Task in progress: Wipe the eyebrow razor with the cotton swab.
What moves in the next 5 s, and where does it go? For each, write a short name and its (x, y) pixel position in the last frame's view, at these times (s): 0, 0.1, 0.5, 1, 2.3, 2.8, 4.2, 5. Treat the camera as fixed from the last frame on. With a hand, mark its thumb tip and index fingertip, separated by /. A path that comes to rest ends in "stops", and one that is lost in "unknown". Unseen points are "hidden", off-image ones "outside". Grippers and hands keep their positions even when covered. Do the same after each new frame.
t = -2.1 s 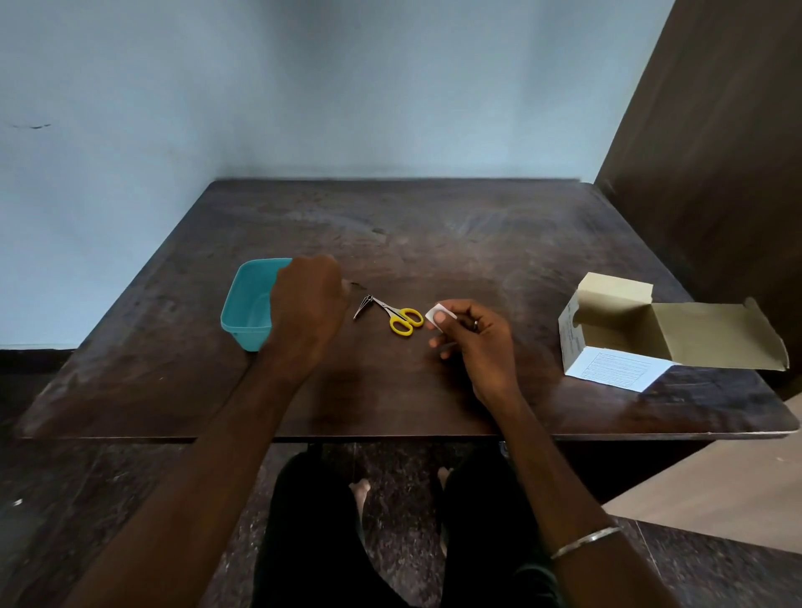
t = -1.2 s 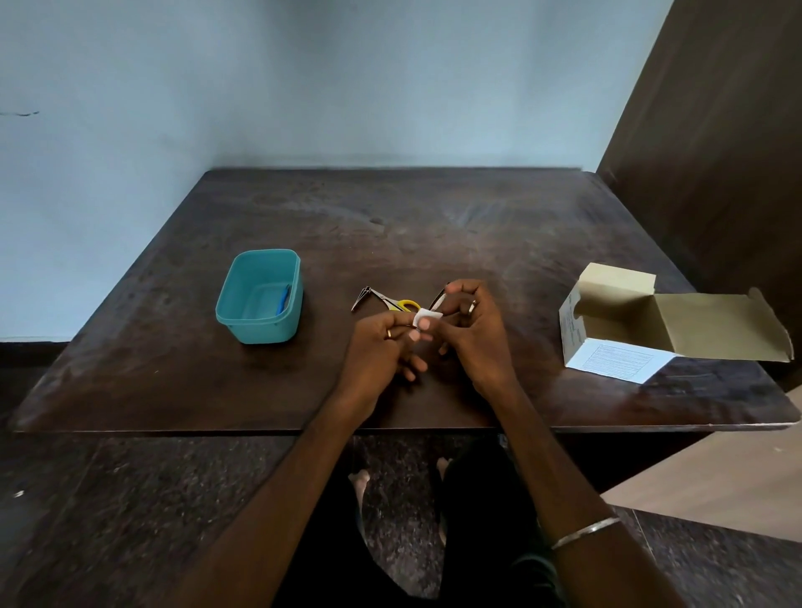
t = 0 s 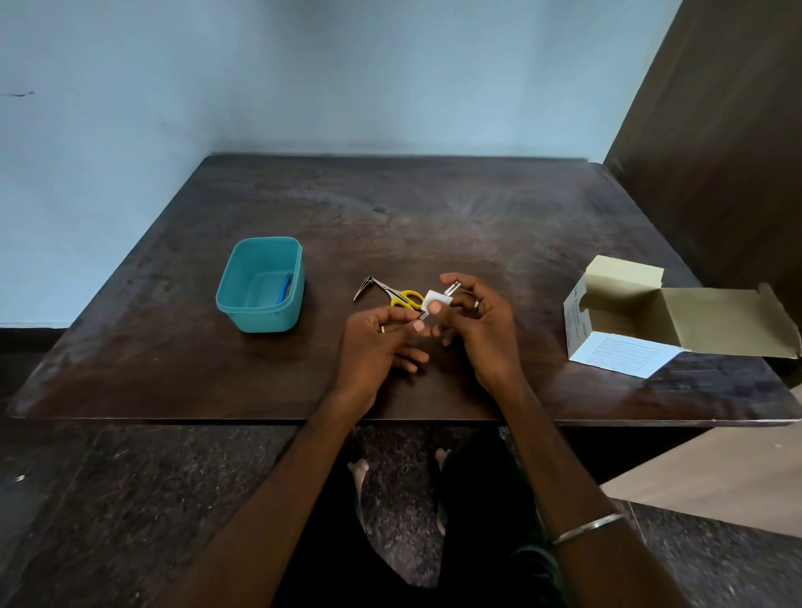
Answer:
white cotton swab pad: (436, 301) (446, 291) (448, 291) (459, 283) (449, 297) (443, 298) (443, 300) (429, 313)
slim metal tweezer-like eyebrow tool: (439, 302) (437, 304) (433, 307) (435, 305) (434, 309) stops
left hand: (423, 323)/(420, 319) (422, 323)/(420, 317) (418, 322)/(417, 316) (416, 321)/(415, 315) (409, 324)/(416, 318) (404, 321)/(413, 318) (407, 330)/(412, 326) (409, 331)/(413, 326)
right hand: (433, 306)/(441, 282) (442, 296)/(442, 283) (446, 294)/(442, 284) (455, 286)/(442, 283) (450, 298)/(444, 286) (443, 298)/(440, 281) (433, 308)/(440, 307) (420, 323)/(442, 298)

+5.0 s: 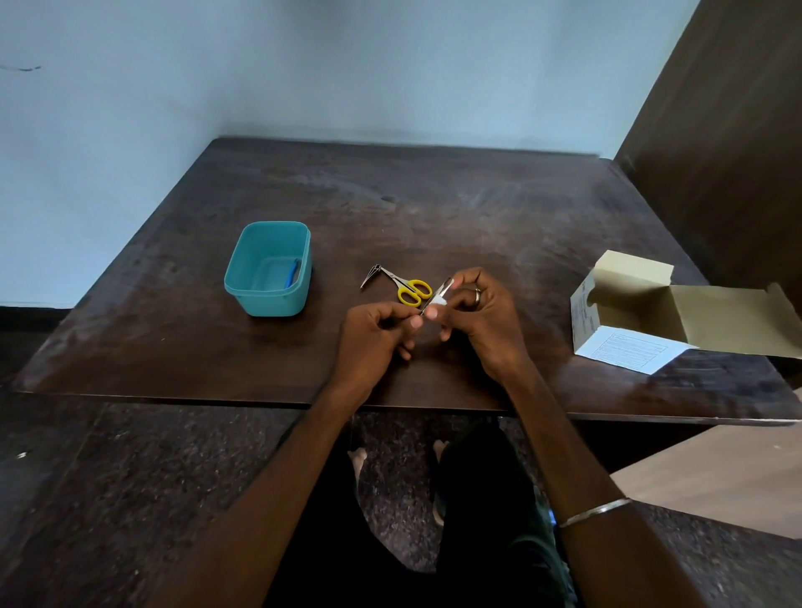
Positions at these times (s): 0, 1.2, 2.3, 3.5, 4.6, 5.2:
white cotton swab pad: (437, 302) (452, 291) (441, 300) (430, 306) (419, 302) (424, 320)
left hand: (416, 320)/(421, 315) (410, 335)/(422, 316) (409, 331)/(423, 311) (423, 320)/(426, 301) (413, 309)/(422, 306) (415, 320)/(423, 324)
right hand: (427, 312)/(450, 288) (437, 299)/(478, 251) (428, 308)/(457, 252) (424, 314)/(434, 266) (421, 311)/(433, 262) (419, 333)/(413, 307)

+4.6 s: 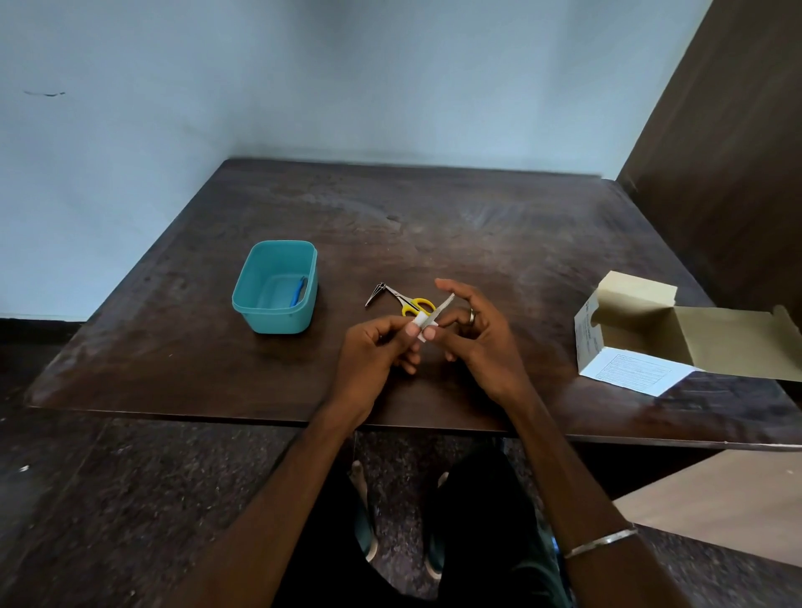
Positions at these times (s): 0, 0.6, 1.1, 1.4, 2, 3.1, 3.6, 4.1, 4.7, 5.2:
white cotton swab pad: (422, 321) (427, 339) (428, 333) (434, 327) (444, 318) (436, 323) (453, 305) (425, 329) (428, 330) (444, 315)
left hand: (417, 328)/(426, 325) (419, 339)/(427, 343) (415, 332)/(419, 330) (416, 346)/(427, 333) (416, 351)/(422, 337) (415, 349)/(424, 336) (410, 344)/(421, 337) (407, 334)/(416, 317) (411, 342)/(428, 323) (407, 344)/(424, 324)
right hand: (425, 331)/(437, 282) (423, 353)/(417, 326) (423, 339)/(427, 339) (424, 338)/(434, 338) (437, 326)/(441, 328) (428, 331)/(434, 334) (455, 309)/(462, 315) (425, 333)/(428, 327) (422, 334)/(442, 336) (441, 319)/(458, 325)

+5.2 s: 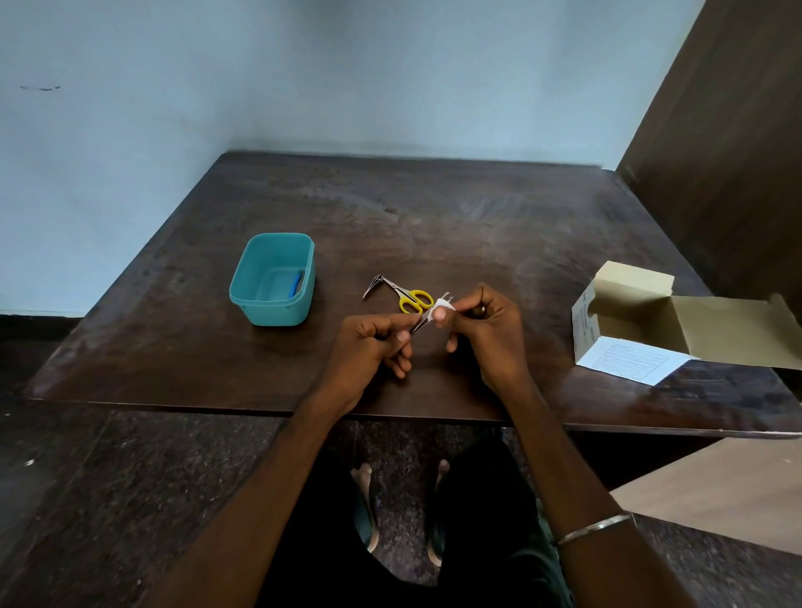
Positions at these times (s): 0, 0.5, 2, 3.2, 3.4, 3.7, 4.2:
white cotton swab pad: (441, 306) (452, 301) (420, 326) (440, 307) (447, 301) (442, 305) (436, 310)
slim metal tweezer-like eyebrow tool: (430, 315) (431, 319) (420, 307) (427, 324) (430, 324) (429, 327) (405, 320)
left hand: (404, 335)/(421, 315) (403, 338)/(421, 319) (413, 335)/(424, 314) (405, 347)/(424, 317) (404, 349)/(420, 318) (408, 354)/(425, 329) (411, 322)/(407, 320)
right hand: (437, 310)/(455, 316) (447, 304)/(467, 311) (422, 328)/(424, 323) (437, 313)/(457, 311) (445, 304)/(461, 302) (441, 309)/(442, 304) (438, 309)/(436, 309)

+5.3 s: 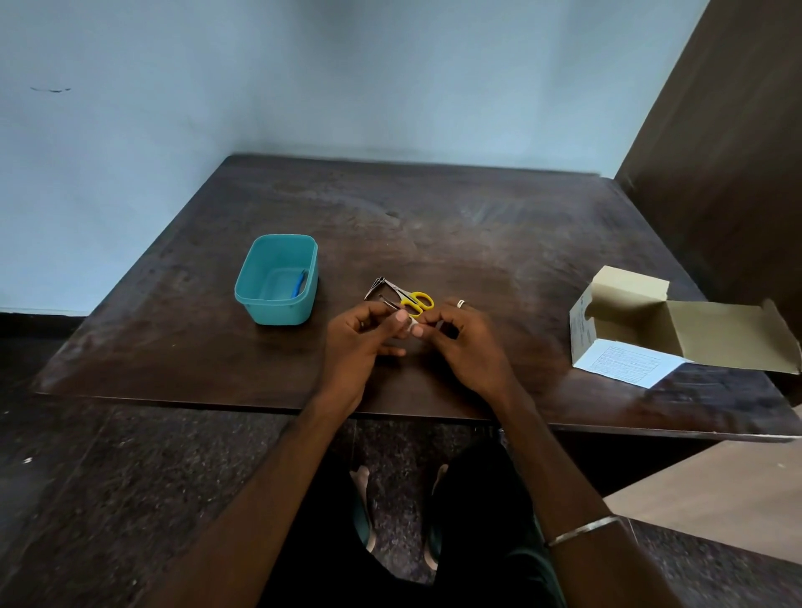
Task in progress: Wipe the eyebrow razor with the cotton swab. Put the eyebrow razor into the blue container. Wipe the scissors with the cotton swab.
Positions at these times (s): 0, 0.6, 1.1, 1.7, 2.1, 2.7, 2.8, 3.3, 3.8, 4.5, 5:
white cotton swab pad: (414, 325) (414, 324) (411, 325) (408, 327) (408, 324) (431, 312) (431, 313) (436, 309) (432, 314) (440, 310) (441, 307)
slim metal tweezer-like eyebrow tool: (400, 312) (399, 312) (389, 309) (392, 314) (390, 311) (369, 279) (356, 249) (289, 275) (292, 278) stops
metal nail clipper: (373, 287) (373, 287) (373, 287) (373, 287) (373, 287) (373, 287) (373, 287) (373, 287) (373, 287) (382, 280) (388, 274)
left hand: (403, 315)/(404, 312) (400, 314)/(402, 308) (393, 306)/(389, 305) (393, 301)/(386, 309) (400, 309)/(391, 318) (374, 277)/(360, 269) (361, 253)/(339, 234) (300, 276)/(282, 269) (287, 281)/(279, 269) (387, 279)/(369, 280) (382, 274)/(378, 277)
right hand: (414, 329)/(416, 327) (414, 329)/(416, 328) (411, 330)/(412, 326) (412, 329)/(410, 326) (411, 331)/(411, 327) (434, 312)/(432, 288) (434, 311)/(428, 298) (428, 316)/(444, 315) (431, 317)/(443, 315) (438, 311)/(446, 310) (441, 307)/(446, 308)

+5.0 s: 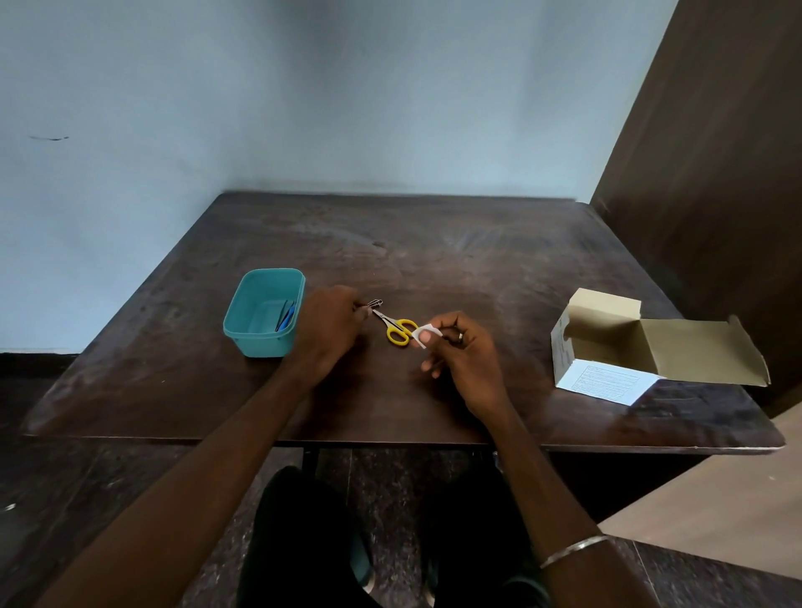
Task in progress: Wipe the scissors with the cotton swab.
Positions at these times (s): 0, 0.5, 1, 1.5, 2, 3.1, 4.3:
white cotton swab pad: (425, 333) (424, 334) (410, 348) (411, 345) (413, 344) (409, 351) (406, 350)
metal nail clipper: (371, 305) (377, 323) (397, 336) (403, 353) (402, 356) (399, 351) (392, 342)
left hand: (367, 304)/(364, 307) (377, 325)/(377, 312) (398, 347)/(398, 322) (404, 371)/(410, 336) (401, 370)/(409, 340) (397, 363)/(400, 335) (393, 349)/(400, 321)
right hand: (424, 334)/(430, 335) (424, 334)/(422, 334) (411, 346)/(411, 344) (405, 349)/(412, 332) (408, 345)/(409, 344) (405, 350)/(413, 347) (403, 349)/(403, 360)

